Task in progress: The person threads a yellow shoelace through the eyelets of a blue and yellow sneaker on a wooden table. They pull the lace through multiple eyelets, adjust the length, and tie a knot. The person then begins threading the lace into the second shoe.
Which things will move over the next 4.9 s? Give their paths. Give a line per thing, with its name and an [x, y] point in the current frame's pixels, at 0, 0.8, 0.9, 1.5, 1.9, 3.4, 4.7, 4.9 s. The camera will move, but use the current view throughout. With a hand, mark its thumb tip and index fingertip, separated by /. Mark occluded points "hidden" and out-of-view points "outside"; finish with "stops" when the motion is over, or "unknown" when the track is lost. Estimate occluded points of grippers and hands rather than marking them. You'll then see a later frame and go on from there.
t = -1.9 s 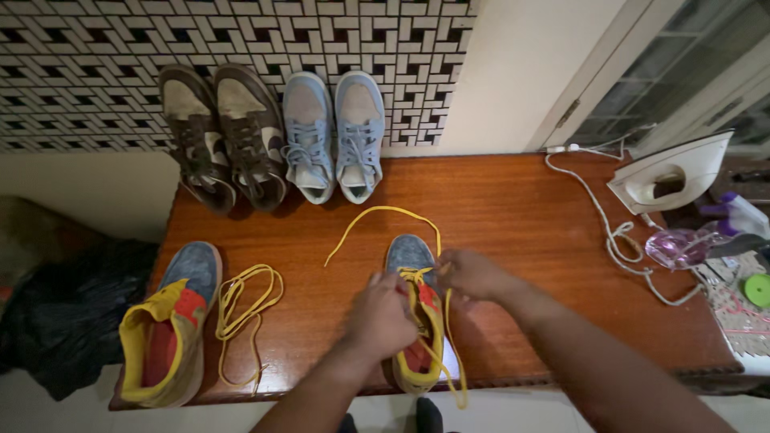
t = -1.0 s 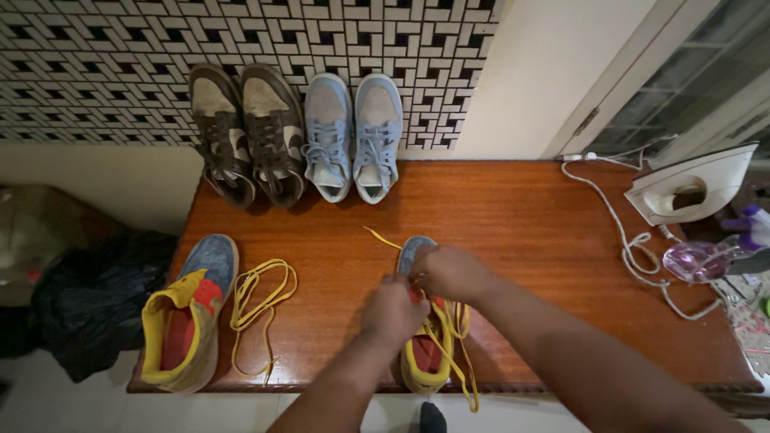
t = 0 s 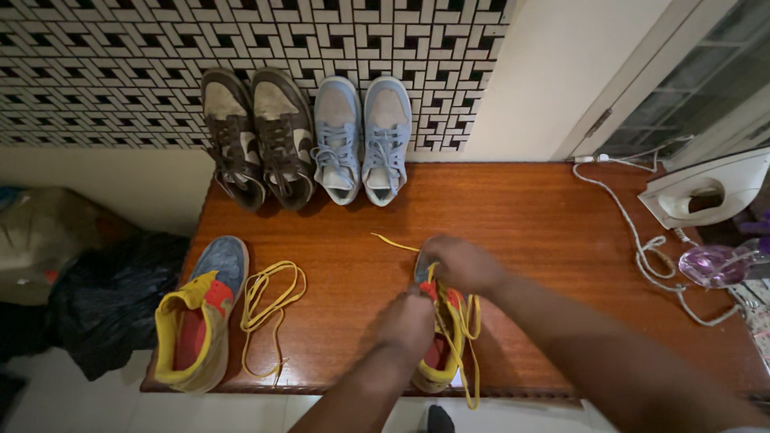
yellow shoelace: [451, 303] [451, 306] [452, 306] [444, 299] [438, 260] [425, 278] stops
left hand: [421, 309]/[416, 303] [416, 306]/[403, 274] [417, 307]/[409, 287] [416, 311]/[414, 304] [416, 310]/[411, 300] [424, 323]/[428, 294] [459, 312]/[440, 309] [449, 303]/[437, 300]
right hand: [439, 273]/[422, 267] [431, 282]/[419, 277] [425, 280]/[419, 276] [431, 281]/[421, 274] [465, 206]/[467, 197] [440, 310]/[442, 316] [442, 293]/[441, 292] [442, 285]/[438, 291]

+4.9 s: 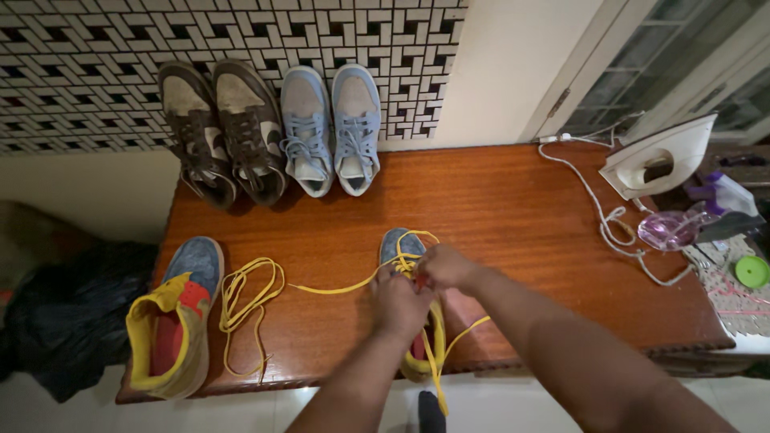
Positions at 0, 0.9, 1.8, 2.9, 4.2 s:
blue and yellow sneaker: [423, 308] [423, 295] [416, 294] [413, 295] [400, 303]
yellow shoelace: [407, 267] [407, 258] [411, 252] [415, 245] [407, 242]
left hand: [428, 287]/[417, 286] [424, 283]/[412, 278] [413, 284]/[403, 275] [404, 285]/[397, 282] [380, 255]/[374, 255]
right hand: [422, 272]/[418, 278] [419, 238]/[422, 229] [450, 217]/[461, 207] [492, 169]/[504, 165] [394, 268]/[392, 257]

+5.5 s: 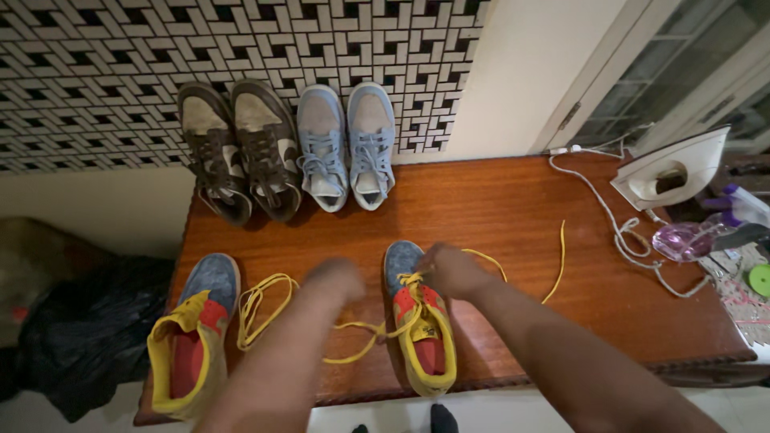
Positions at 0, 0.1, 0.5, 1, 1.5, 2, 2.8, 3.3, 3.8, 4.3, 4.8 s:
yellow shoelace: [415, 289] [416, 288] [417, 308] [419, 304] [418, 290] [416, 290] [416, 276] [424, 275] [440, 258] [449, 253] [461, 242]
left hand: [362, 292]/[358, 290] [386, 285]/[384, 284] [405, 287]/[407, 292] [417, 293]/[404, 292] [418, 297]/[402, 295] [417, 297]/[402, 294] [416, 294]/[401, 289] [422, 311]/[407, 298] [413, 307]/[397, 297] [413, 309]/[398, 293] [408, 312]/[394, 297]
right hand: [427, 279]/[423, 276] [425, 281]/[429, 273] [433, 283]/[424, 283] [418, 278]/[419, 273] [425, 278]/[422, 283] [432, 289]/[432, 281] [425, 254]/[423, 259] [437, 245]/[437, 252] [478, 210]/[482, 210] [488, 196]/[494, 216] [527, 167]/[515, 187]

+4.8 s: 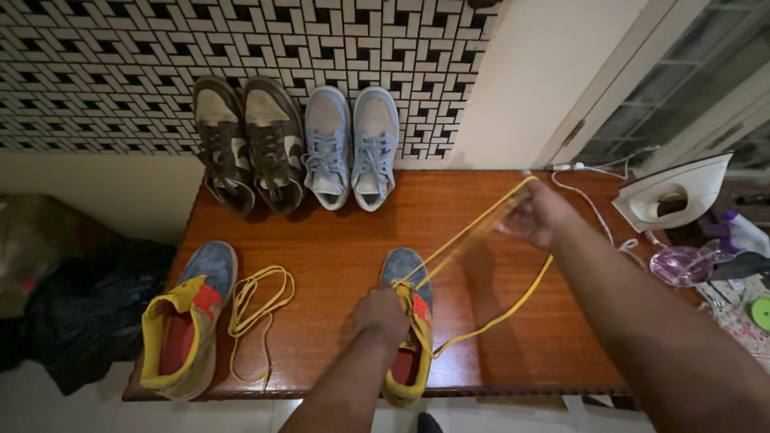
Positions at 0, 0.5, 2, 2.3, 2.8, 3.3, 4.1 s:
yellow shoelace: [457, 247] [464, 244] [446, 294] [418, 280] [424, 280] [457, 254] [446, 252]
left hand: [399, 313]/[387, 297] [390, 311]/[379, 299] [385, 315]/[379, 290] [384, 311]/[378, 288] [384, 318]/[379, 293] [381, 315]/[379, 291] [381, 312]/[377, 290]
right hand: [527, 176]/[513, 195] [540, 194]/[537, 197] [387, 285]/[377, 283] [418, 250]/[419, 259] [395, 264]/[392, 259] [389, 282]/[380, 277] [389, 282]/[382, 276]

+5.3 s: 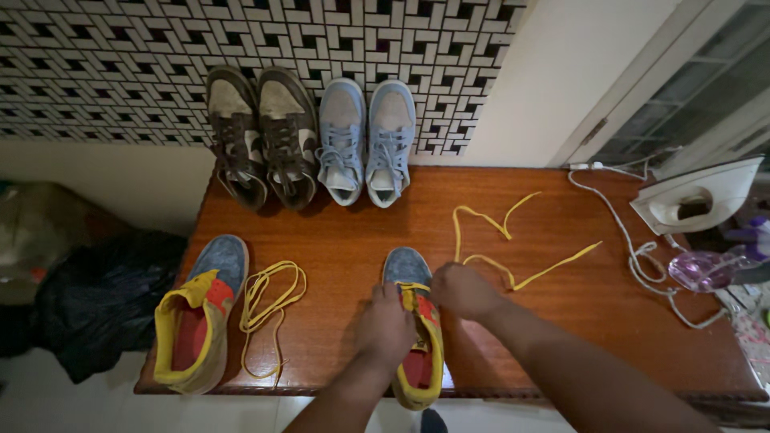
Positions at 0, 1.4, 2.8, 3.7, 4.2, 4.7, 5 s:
yellow shoelace: [481, 255] [448, 330] [440, 327] [438, 289] [434, 310] [442, 264] [433, 268]
left hand: [407, 314]/[391, 291] [389, 329]/[392, 302] [397, 325]/[399, 306] stops
right hand: [430, 294]/[438, 293] [420, 285]/[413, 278] [414, 264]/[420, 259] [445, 214]/[456, 212] [422, 290]/[424, 290] [487, 202]/[502, 224] [420, 282]/[436, 298]

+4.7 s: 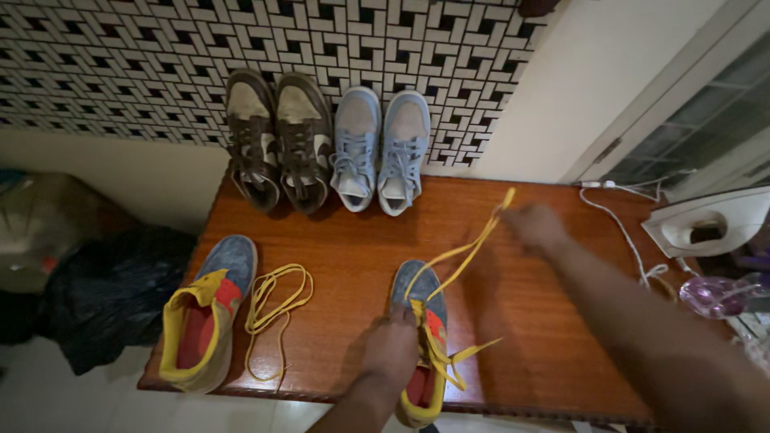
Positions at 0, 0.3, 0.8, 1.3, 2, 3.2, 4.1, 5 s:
blue and yellow sneaker: [425, 340] [425, 341] [422, 342] [423, 341] [424, 342] [426, 346] [428, 346] [381, 327]
yellow shoelace: [454, 274] [444, 278] [456, 260] [445, 269] [459, 247] [464, 243] [465, 235] [462, 241]
left hand: [405, 337]/[407, 321] [406, 337]/[407, 317] [408, 341]/[408, 324] [404, 336]/[407, 324] [404, 334]/[406, 317] [408, 334]/[410, 315] [408, 340]/[410, 313] [366, 315]/[372, 296]
right hand: [502, 214]/[516, 237] [430, 292]/[446, 308] [493, 235]/[505, 248] [445, 248]/[449, 246] [454, 261]/[463, 263] [406, 298]/[419, 297] [450, 181]/[449, 189] [412, 288]/[418, 297]

